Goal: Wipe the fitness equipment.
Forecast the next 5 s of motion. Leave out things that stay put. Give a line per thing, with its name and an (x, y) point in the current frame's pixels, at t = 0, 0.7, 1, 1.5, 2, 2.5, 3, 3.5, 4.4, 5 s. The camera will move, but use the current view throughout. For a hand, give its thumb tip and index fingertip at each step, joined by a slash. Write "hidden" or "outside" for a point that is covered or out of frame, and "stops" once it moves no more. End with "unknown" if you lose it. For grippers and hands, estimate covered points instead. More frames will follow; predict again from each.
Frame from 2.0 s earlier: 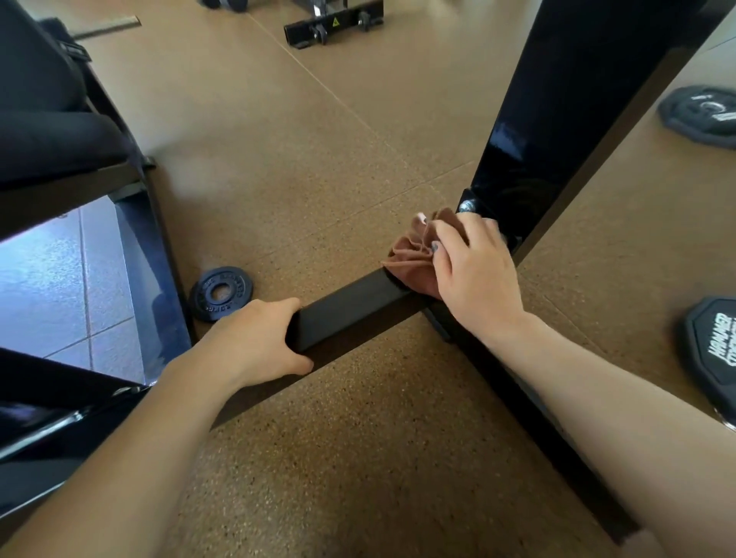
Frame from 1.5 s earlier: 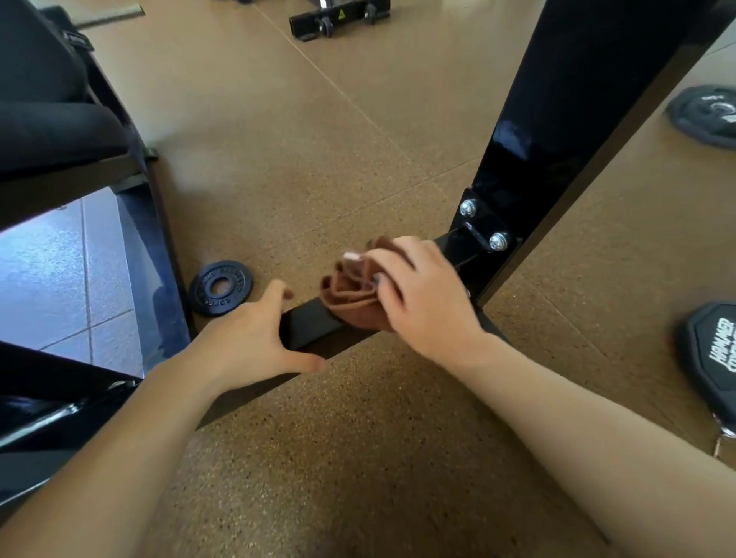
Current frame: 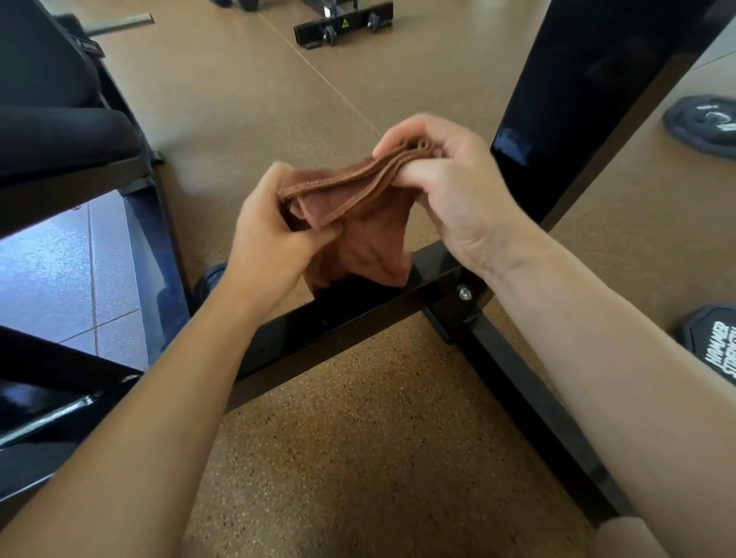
brown cleaning cloth: (359, 219) (328, 326) (390, 302) (334, 325) (371, 309) (176, 407) (179, 410) (255, 377) (126, 431) outside
left hand: (345, 225)/(325, 193) (333, 373)/(298, 319) (323, 367)/(296, 327) (324, 340)/(301, 313) (301, 382)/(272, 325) (160, 456)/(117, 394) (92, 481)/(24, 438) (78, 473)/outside (35, 508)/outside outside
right hand: (389, 179)/(374, 158) (323, 306)/(328, 288) (392, 266)/(399, 260) (301, 297)/(313, 307) (375, 265)/(383, 263) (150, 388)/(173, 368) (169, 383)/(197, 356) (246, 343)/(272, 317) (107, 449)/(116, 398) outside

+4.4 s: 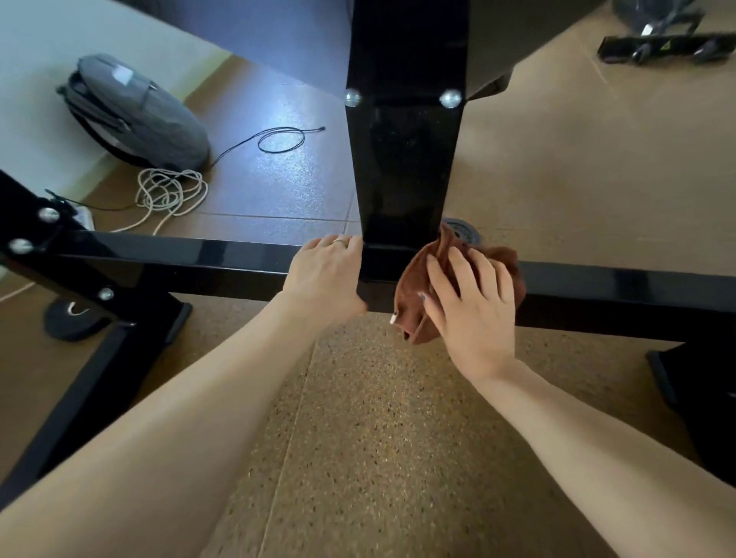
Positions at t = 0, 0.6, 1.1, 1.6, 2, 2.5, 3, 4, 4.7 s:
brown cleaning cloth: (437, 283) (344, 256) (353, 269) (276, 296) (357, 264) (582, 287) (545, 283) (440, 327) (374, 202)
left hand: (363, 297)/(360, 238) (300, 297)/(285, 230) (265, 310)/(246, 234) (256, 301)/(234, 232) (294, 310)/(261, 232) (385, 313)/(364, 232) (372, 318)/(361, 235) (373, 314)/(357, 235) (368, 308)/(363, 237)
right hand: (427, 287)/(438, 257) (322, 287)/(305, 252) (401, 310)/(345, 282) (271, 284)/(255, 231) (405, 314)/(361, 280) (540, 310)/(557, 262) (515, 319)/(543, 271) (410, 312)/(465, 298) (352, 220)/(379, 162)

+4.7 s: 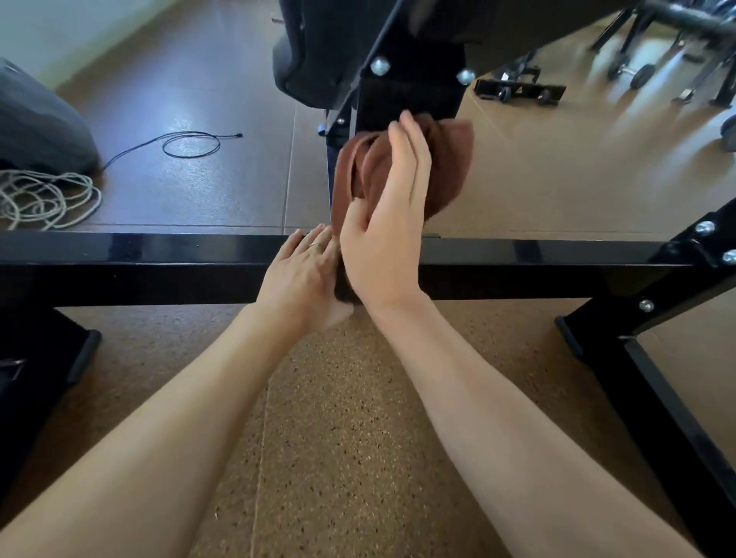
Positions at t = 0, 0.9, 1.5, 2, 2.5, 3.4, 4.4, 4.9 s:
brown cleaning cloth: (391, 173) (388, 180) (198, 237) (247, 233) (243, 277) (217, 267) (132, 270) (177, 267)
left hand: (362, 292)/(348, 223) (336, 287)/(329, 214) (192, 283)/(152, 216) (196, 282)/(164, 225) (191, 287)/(160, 225) (90, 324)/(59, 244) (33, 327)/outside (38, 312)/outside
right hand: (368, 191)/(396, 134) (367, 196)/(378, 156) (193, 262)/(177, 239) (247, 195)/(222, 182) (183, 281)/(197, 214) (205, 291)/(196, 221) (110, 289)/(80, 218) (184, 299)/(146, 215)

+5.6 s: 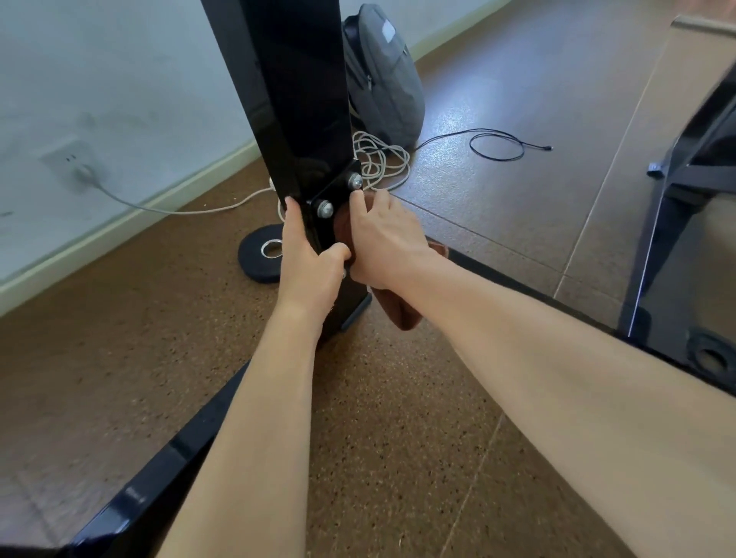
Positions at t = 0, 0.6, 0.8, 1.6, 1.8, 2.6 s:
brown cleaning cloth: (382, 262) (388, 265) (391, 261) (532, 306) (588, 370) outside
left hand: (346, 247)/(290, 191) (342, 263)/(293, 196) (352, 264)/(294, 197) (491, 306)/(501, 237) (538, 347)/(549, 277) (709, 444)/(705, 368)
right hand: (353, 265)/(359, 196) (357, 260)/(371, 195) (368, 271)/(378, 195) (497, 327)/(501, 261) (599, 434)/(562, 378) outside

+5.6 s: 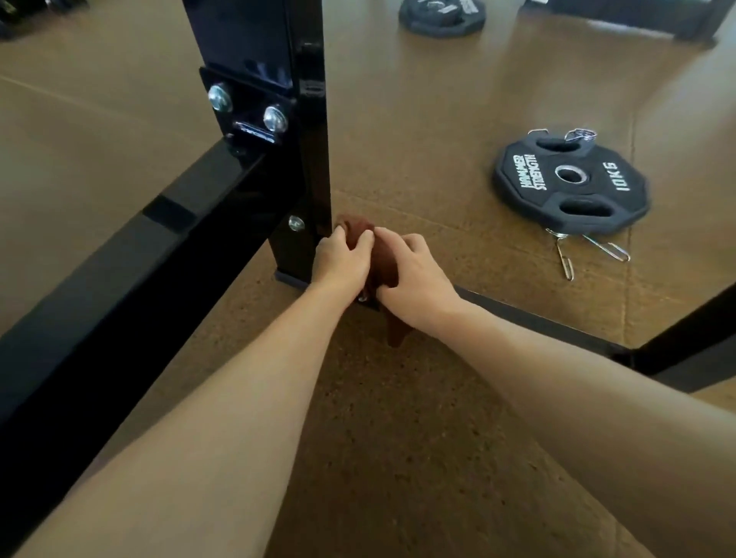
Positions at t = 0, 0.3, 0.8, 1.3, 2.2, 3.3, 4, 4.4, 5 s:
brown cleaning cloth: (375, 262) (357, 276) (349, 292) (429, 312) (486, 334) (556, 362) (560, 358) (598, 369) outside
left hand: (363, 227)/(346, 223) (342, 258)/(330, 238) (321, 233)/(273, 218) (321, 235)/(277, 219) (457, 299)/(450, 268) (461, 296)/(439, 270) (465, 299)/(441, 269) (567, 320)/(531, 278) outside
right hand: (376, 284)/(375, 225) (362, 301)/(362, 244) (332, 282)/(343, 229) (420, 319)/(442, 269) (479, 341)/(503, 287) (567, 378)/(580, 315) (569, 394)/(594, 315) (645, 394)/(616, 350) outside

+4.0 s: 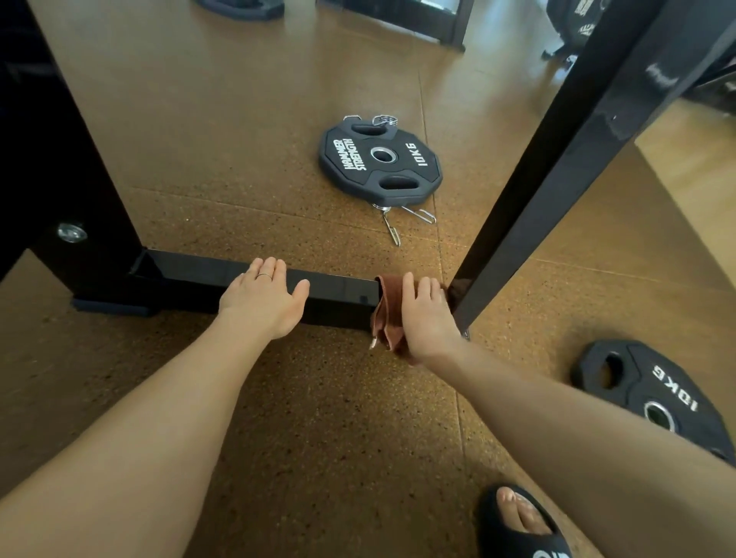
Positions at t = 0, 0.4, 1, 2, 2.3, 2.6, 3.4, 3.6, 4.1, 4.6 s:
brown cleaning cloth: (397, 311) (420, 312) (516, 312) (583, 176) (575, 163) (591, 178) (621, 165) (601, 185) (608, 173) (591, 180)
left hand: (305, 279)/(280, 256) (384, 276)/(355, 247) (532, 212)/(503, 186) (623, 137)/(518, 168) (584, 145)/(527, 173) (540, 149)/(504, 180) (629, 150)/(605, 140) (585, 191)/(569, 192) (602, 183)/(579, 192) (581, 189)/(584, 200)
right hand: (408, 338)/(413, 269) (452, 320)/(430, 293) (563, 288)/(549, 279) (588, 220)/(565, 154) (585, 199)/(549, 147) (641, 189)/(540, 143) (630, 203)/(577, 127) (649, 224)/(562, 130) (654, 232)/(575, 108) (614, 250)/(552, 123)

